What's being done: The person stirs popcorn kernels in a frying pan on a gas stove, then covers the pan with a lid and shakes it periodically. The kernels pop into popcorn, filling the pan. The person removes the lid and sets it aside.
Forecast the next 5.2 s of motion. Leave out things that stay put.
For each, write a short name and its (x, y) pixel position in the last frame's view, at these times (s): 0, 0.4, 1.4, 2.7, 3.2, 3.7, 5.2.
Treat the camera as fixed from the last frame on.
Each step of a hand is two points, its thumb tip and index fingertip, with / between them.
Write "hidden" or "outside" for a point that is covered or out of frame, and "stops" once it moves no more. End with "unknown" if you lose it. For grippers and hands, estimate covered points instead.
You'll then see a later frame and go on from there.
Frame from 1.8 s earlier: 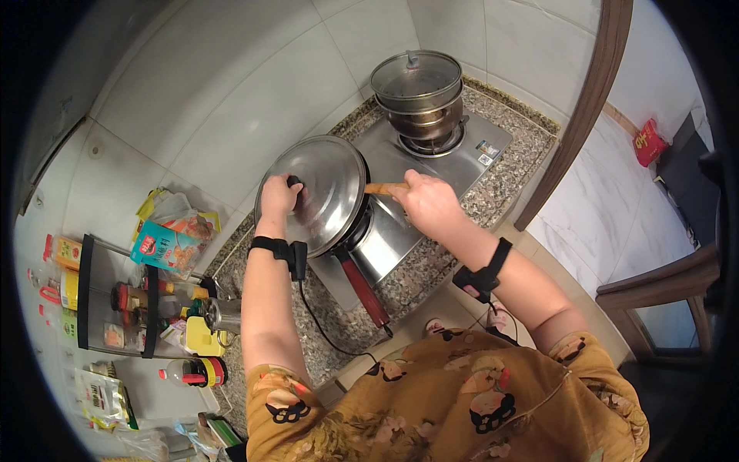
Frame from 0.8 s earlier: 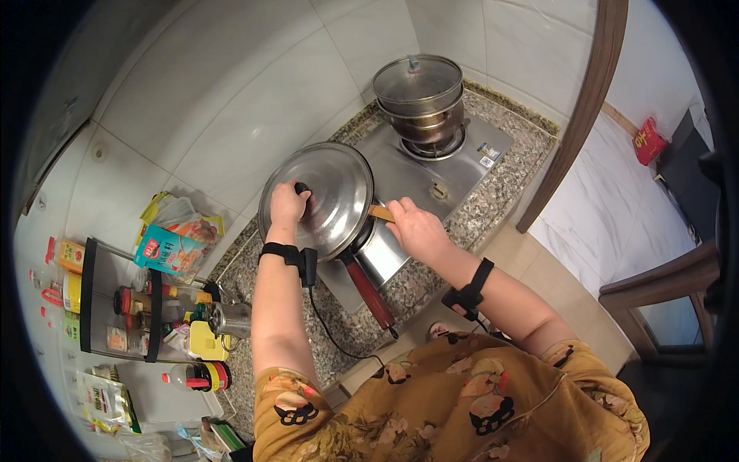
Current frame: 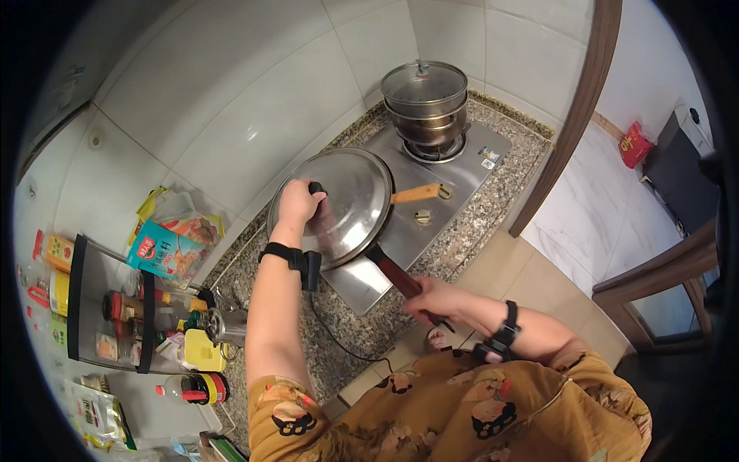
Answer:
steel pan lid with black knob: (335, 208) (324, 205) (331, 204) (325, 195) (327, 197) (329, 200) (319, 218)
wooden spatula: (406, 195) (406, 195) (406, 195) (410, 198) (447, 197) (469, 175) outside
left hand: (321, 196)/(310, 185) (315, 192)/(305, 181) (320, 193)/(309, 178) (306, 188)/(299, 174) (310, 187)/(300, 174) (316, 193)/(305, 176) outside
right hand: (402, 310)/(401, 297) (418, 315)/(413, 300) (409, 300)/(409, 288) (444, 214)/(440, 200) (503, 208)/(491, 201) (532, 215)/(518, 209) (480, 308)/(482, 308)

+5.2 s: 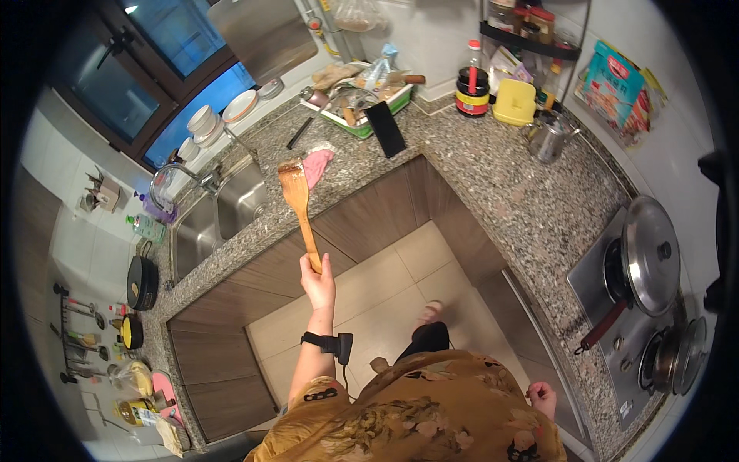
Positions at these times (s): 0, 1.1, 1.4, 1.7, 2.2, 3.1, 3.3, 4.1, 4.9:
frying pan with red handle: (628, 298) (628, 298) (628, 298) (628, 298) (630, 293) (645, 314) (653, 306) (644, 315) (640, 311)
wooden spatula: (303, 215) (246, 220) (251, 210) (263, 236) hidden hidden hidden hidden hidden
left hand: (326, 253)/(316, 254) (264, 246)/(253, 248) (261, 240)/(238, 237) (399, 232)/(399, 215) (657, 248)/(671, 239) (670, 256)/(677, 254) (674, 252)/(679, 252) (666, 248)/(674, 247) (660, 251)/(668, 251)
right hand: (532, 387)/(532, 390) (504, 355)/(505, 355) (521, 381)/(519, 380) (590, 390)/(578, 380) (602, 315)/(595, 312) (617, 337)/(617, 341) (614, 339)/(617, 337) (612, 346)/(613, 343) (605, 344)/(610, 338)

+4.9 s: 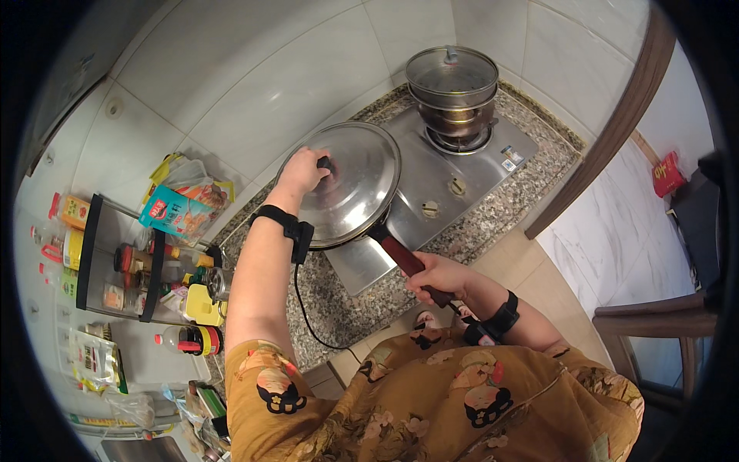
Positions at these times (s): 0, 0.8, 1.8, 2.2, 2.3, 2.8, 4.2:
left hand: (326, 174)/(328, 157) (323, 173)/(327, 154) (313, 179)/(320, 158) (315, 176)/(323, 155) (315, 177)/(324, 156) (315, 177)/(325, 155) (302, 185)/(311, 163)

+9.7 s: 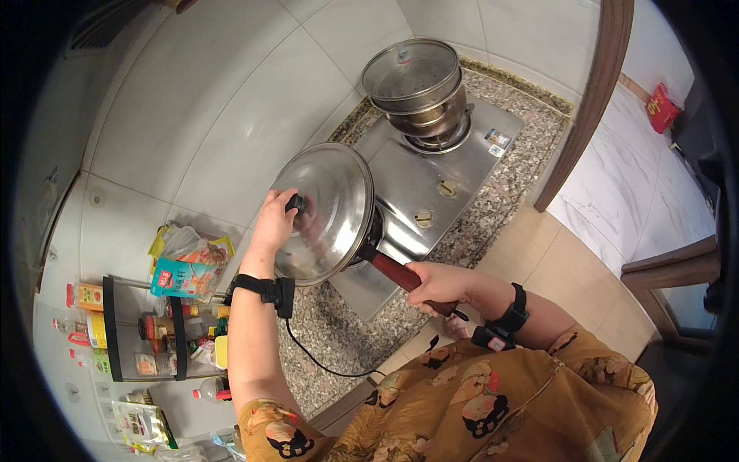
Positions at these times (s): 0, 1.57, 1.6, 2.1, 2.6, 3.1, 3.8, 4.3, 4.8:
steel pan lid with black knob: (320, 213) (314, 209) (315, 211) (318, 209) (319, 216) (301, 212) stops
frying pan with red handle: (367, 252) (361, 252) (362, 253) (366, 251) (366, 255) (364, 251) (358, 245) (349, 256) (352, 246)
left hand: (293, 211)/(294, 190) (288, 211)/(290, 185) (289, 211)/(291, 184) (291, 214)/(292, 188) (289, 224)/(291, 200) (267, 248)/(251, 215) (419, 425)/(413, 416) (436, 454)/(433, 447) (420, 438)/(415, 430)
right hand: (409, 302)/(399, 287) (404, 304)/(397, 288) (404, 304)/(398, 287) (410, 302)/(404, 286) (410, 302)/(402, 288) (410, 299)/(408, 284) (413, 283)/(405, 269) (400, 289)/(393, 279) (405, 280)/(398, 269)

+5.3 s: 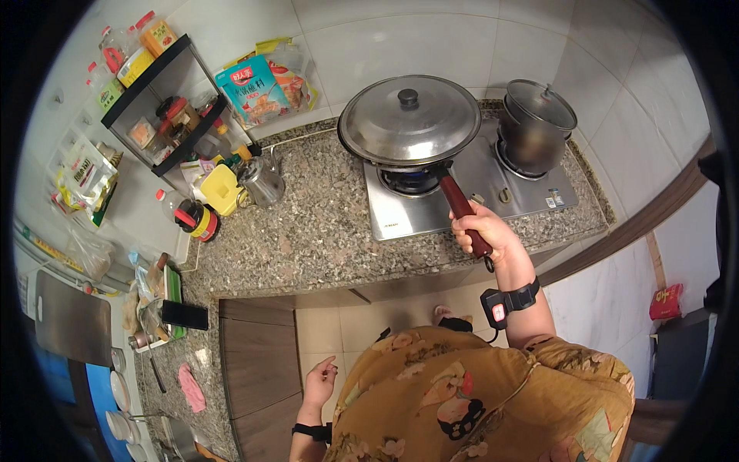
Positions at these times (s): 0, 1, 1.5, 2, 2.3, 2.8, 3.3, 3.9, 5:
steel pan lid with black knob: (410, 119) (414, 131) (414, 129) (420, 123) (421, 108) (418, 112) (415, 118) (417, 116) (413, 102)
frying pan with red handle: (440, 171) (448, 178) (447, 178) (452, 172) (455, 166) (451, 162) (455, 164) (453, 164) (455, 150)
left hand: (332, 368)/(333, 357) (395, 120)/(404, 103) (396, 121)/(404, 106) (400, 116)/(406, 102) (401, 103)/(407, 88) (398, 105)/(405, 91) (396, 113)/(404, 97) (398, 109)/(408, 93) (392, 93)/(402, 80)
right hand: (456, 224)/(454, 213) (470, 236)/(463, 222) (467, 235)/(462, 220) (470, 226)/(466, 216) (477, 225)/(472, 212) (472, 220)/(467, 209) (474, 215)/(468, 205) (477, 219)/(472, 210) (476, 204)/(469, 194)

